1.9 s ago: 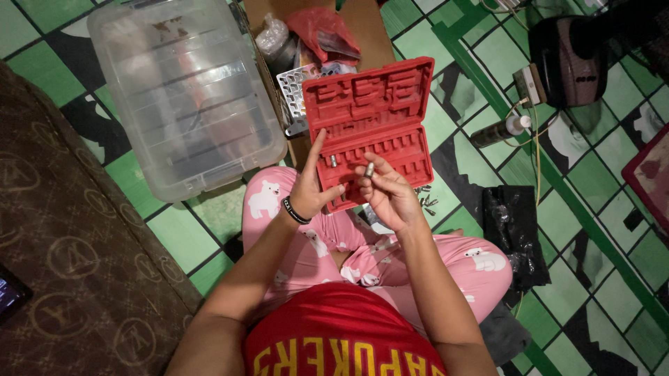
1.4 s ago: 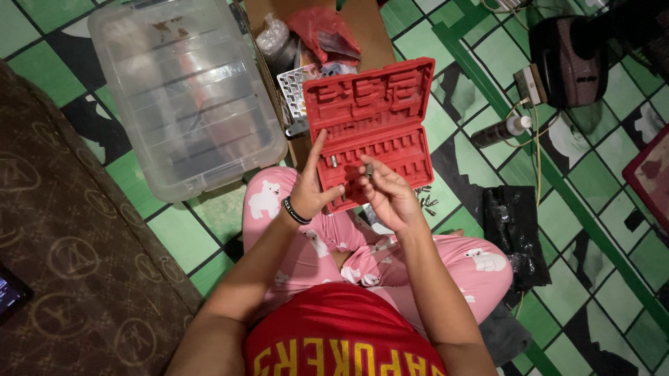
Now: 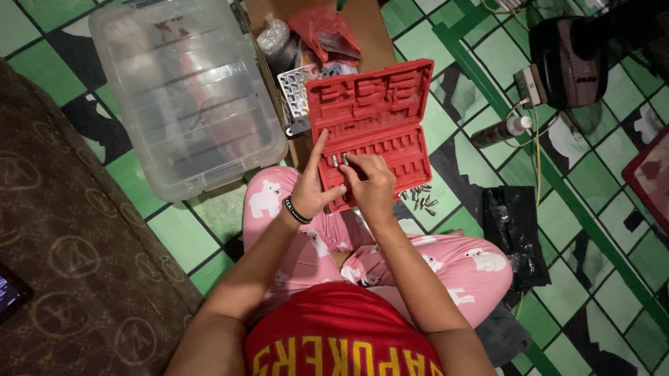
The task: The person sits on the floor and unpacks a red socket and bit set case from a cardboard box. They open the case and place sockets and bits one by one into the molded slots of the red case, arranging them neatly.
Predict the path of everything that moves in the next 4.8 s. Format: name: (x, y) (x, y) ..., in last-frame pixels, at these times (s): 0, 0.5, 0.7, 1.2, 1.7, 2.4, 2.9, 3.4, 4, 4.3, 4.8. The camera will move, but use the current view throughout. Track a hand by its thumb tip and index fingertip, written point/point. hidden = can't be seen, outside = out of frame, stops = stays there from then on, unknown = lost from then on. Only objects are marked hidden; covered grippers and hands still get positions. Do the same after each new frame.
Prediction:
red socket set case: (369, 132) (367, 134) (366, 132) (367, 134) (363, 136) (358, 122) (356, 122) (359, 126) stops
metal bit socket: hidden hidden hidden hidden hidden hidden hidden hidden (427, 179) (350, 184) (347, 184)
left hand: (345, 189)/(324, 132) (341, 189)/(324, 133) (342, 188)/(321, 131) (341, 185)/(318, 132) (335, 172)/(315, 130) (336, 174)/(312, 125) (327, 184)/(310, 124) (331, 180)/(313, 124) (341, 177)/(314, 125) (346, 180)/(316, 126) (347, 179)/(311, 127)
right hand: (344, 165)/(349, 155) (342, 164)/(344, 161) (342, 164)/(345, 157) (594, 284)/(668, 270) (578, 262)/(622, 248) (604, 217)/(648, 203) (426, 195)/(431, 196) (416, 200)/(427, 200) (415, 190)/(421, 179) (351, 189)/(357, 178) (422, 164)/(429, 161)

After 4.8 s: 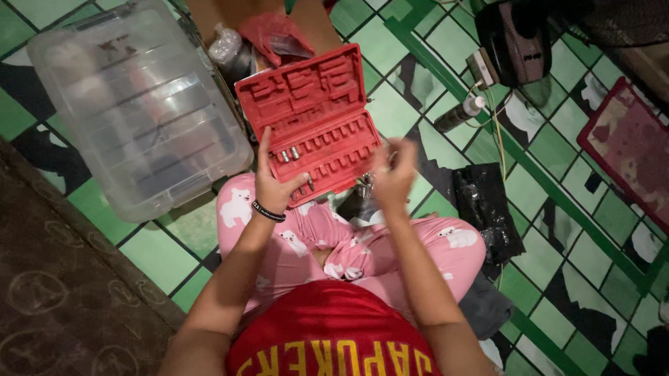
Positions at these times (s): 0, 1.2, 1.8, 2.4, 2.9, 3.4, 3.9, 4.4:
metal bit socket: hidden (435, 144) (314, 172) (320, 171) stops
metal bit socket: hidden hidden hidden hidden (403, 179) (355, 156) (329, 166) (329, 167)
right hand: (381, 152)/(387, 148) (426, 144)/(431, 143) (313, 172)/(316, 167) (401, 189)/(414, 183) (411, 171)/(417, 173) (358, 161)/(363, 158) (329, 168)/(333, 164) (413, 187)/(425, 181)

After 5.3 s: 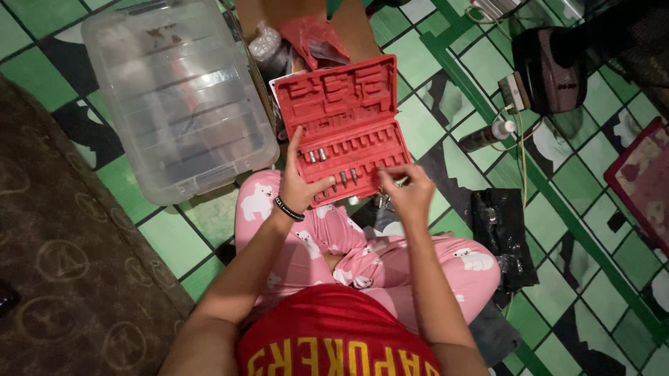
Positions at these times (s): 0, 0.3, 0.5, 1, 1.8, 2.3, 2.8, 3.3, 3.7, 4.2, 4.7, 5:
metal bit socket: (379, 170) (363, 169) (367, 174) stops
metal bit socket: hidden hidden hidden hidden hidden hidden hidden hidden (427, 166) (386, 167) stops
right hand: (385, 173)/(391, 172) (361, 175)/(369, 176) (398, 159)/(403, 160) (394, 202)/(398, 199) (389, 169)/(393, 166) (399, 163)/(403, 162) (395, 198)/(400, 194) (392, 195)/(400, 195) (425, 169)/(431, 166) (384, 172)/(389, 164) (409, 182)/(413, 181) (377, 197)/(378, 191)

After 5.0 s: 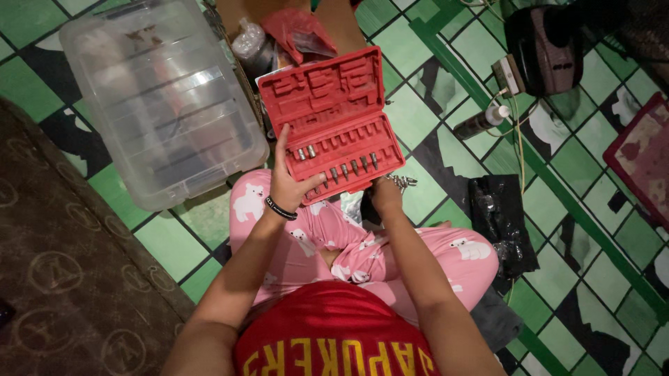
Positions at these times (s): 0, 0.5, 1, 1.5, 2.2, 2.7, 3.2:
chrome socket: hidden hidden (430, 154) (328, 153) (324, 152) stops
right hand: (373, 189)/(373, 183) (374, 193)/(373, 191) (423, 159)/(433, 153) (332, 161)/(334, 146) (327, 161)/(326, 154) (403, 128)/(405, 118) (417, 184)/(411, 177)

